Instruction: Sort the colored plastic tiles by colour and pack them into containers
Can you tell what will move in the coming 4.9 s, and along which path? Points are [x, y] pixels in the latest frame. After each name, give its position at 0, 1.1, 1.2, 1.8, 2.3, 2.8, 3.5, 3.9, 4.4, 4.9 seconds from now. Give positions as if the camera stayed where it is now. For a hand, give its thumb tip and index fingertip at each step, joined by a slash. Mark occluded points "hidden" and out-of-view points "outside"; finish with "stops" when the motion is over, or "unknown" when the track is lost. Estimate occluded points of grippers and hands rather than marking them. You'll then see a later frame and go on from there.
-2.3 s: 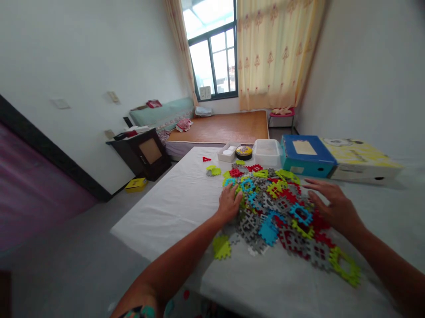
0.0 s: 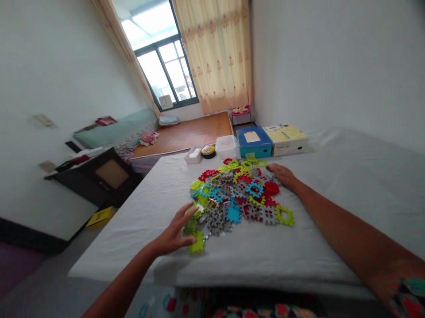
pile of colored plastic tiles: [234, 196] [237, 197] [234, 195] [231, 196] [231, 196] [232, 195] [228, 196] [227, 195] [219, 191] [217, 193]
left hand: [195, 238]/[198, 208] [219, 204]/[218, 188] [206, 186]/[205, 177] [193, 181]/[197, 178] [187, 181]/[190, 178] [198, 183]/[202, 179] [204, 188]/[206, 180] [206, 187]/[207, 179] [211, 194]/[208, 178] [201, 186]/[199, 175]
right hand: [268, 166]/[265, 171] [273, 169]/[267, 166] [274, 160]/[268, 161] [256, 152]/[256, 155] [289, 152]/[289, 153] [259, 161]/[259, 162] [247, 196]/[240, 172] [264, 224]/[255, 187] [232, 187]/[231, 167] [215, 193]/[210, 174]

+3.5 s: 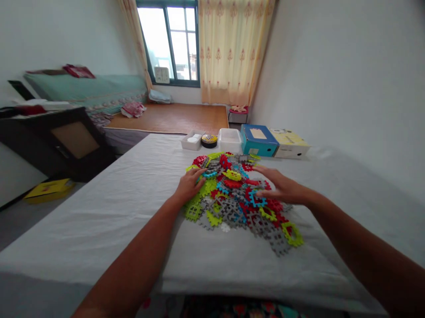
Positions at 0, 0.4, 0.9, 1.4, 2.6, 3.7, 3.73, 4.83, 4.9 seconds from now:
pile of colored plastic tiles: [234, 193] [229, 191] [221, 185] [220, 186] [221, 187] stops
left hand: [204, 179]/[207, 170] [207, 178]/[208, 169] [212, 187]/[211, 169] [202, 175]/[201, 163] [194, 175]/[201, 170] stops
right hand: [259, 195]/[252, 169] [266, 228]/[262, 188] [237, 183]/[239, 161] [223, 187]/[220, 164] [239, 182]/[239, 173] [288, 167]/[288, 163] [288, 167]/[286, 163] [251, 170]/[244, 163] [254, 164]/[247, 159]

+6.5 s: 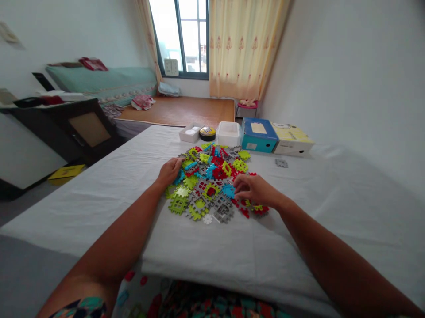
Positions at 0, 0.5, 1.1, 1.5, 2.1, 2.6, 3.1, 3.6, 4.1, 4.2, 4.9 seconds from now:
grey square tile: [240, 196] [289, 164] [282, 161] [277, 161] [274, 160] stops
grey square tile: [223, 211] [223, 211] [223, 211] [223, 211] [221, 212] [272, 149] [285, 164] [286, 163] hidden hidden hidden
grey square tile: hidden hidden hidden hidden hidden [220, 203] [220, 203] [222, 204] [262, 156] [284, 159] [282, 161]
right hand: [236, 196]/[235, 187] [291, 157]/[295, 158] [281, 165]/[280, 162] [277, 163]/[276, 158] [229, 219]/[213, 203] [276, 152]/[279, 154] [288, 160]/[289, 158] [227, 213]/[213, 200] [266, 154]/[268, 152] [285, 154]/[288, 154] [291, 165]/[290, 162]

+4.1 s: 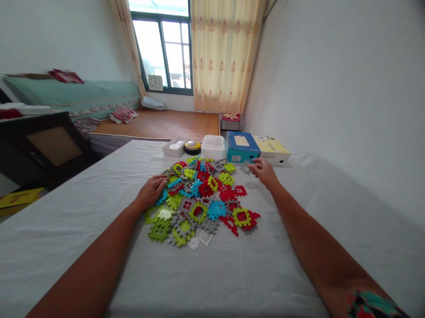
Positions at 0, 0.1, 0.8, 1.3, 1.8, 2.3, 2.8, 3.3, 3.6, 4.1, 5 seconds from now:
grey square tile: [247, 168] [268, 170] stops
red square frame tile: hidden hidden hidden hidden [210, 190] [216, 196] [232, 182] [292, 176] stops
right hand: [251, 166]/[252, 165] [268, 165]/[271, 165] [274, 175]/[273, 172] [211, 196]/[201, 186] [217, 193]/[209, 187] [219, 194]/[215, 192] [226, 180]/[228, 175] [300, 175]/[301, 172] [290, 178]/[292, 176] [253, 172]/[250, 168] [241, 187]/[237, 178]

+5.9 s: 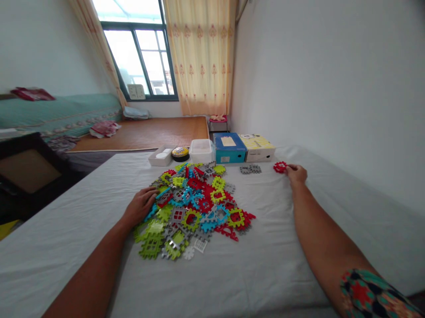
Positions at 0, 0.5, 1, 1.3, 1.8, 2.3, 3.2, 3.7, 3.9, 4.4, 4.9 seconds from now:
red square tile: hidden hidden hidden hidden hidden hidden hidden hidden [224, 208] [228, 194] [233, 194]
blue square frame tile: [219, 216] [219, 216] [219, 216] [219, 216] [222, 216] [219, 185] [224, 210] stops
right hand: [284, 165]/[284, 163] [275, 171]/[282, 168] [261, 168]/[263, 166] [231, 202]/[227, 195] [228, 211]/[222, 198] [224, 192]/[224, 188] [226, 194]/[222, 189] [231, 220]/[224, 207] [229, 217]/[222, 203] [233, 197]/[231, 189] [238, 202]/[232, 191]

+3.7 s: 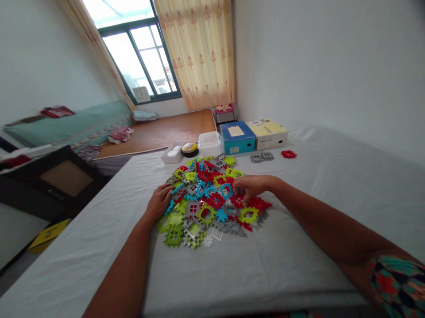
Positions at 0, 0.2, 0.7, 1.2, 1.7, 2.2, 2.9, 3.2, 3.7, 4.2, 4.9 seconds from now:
red square tile: hidden [237, 197] [239, 184] [244, 183] [290, 151] [289, 152] stops
red square tile: hidden hidden hidden hidden [230, 183] [230, 183] [232, 176] [268, 152] [302, 153] [297, 156] [297, 156]
right hand: [245, 209]/[237, 197] [243, 206]/[234, 193] [245, 186]/[243, 179] [250, 190]/[244, 181] [289, 152]/[292, 152] [269, 154]/[268, 151] [234, 182]/[229, 173] [262, 154]/[263, 152] [300, 156]/[305, 153] [246, 169]/[242, 167] [219, 203]/[210, 180]

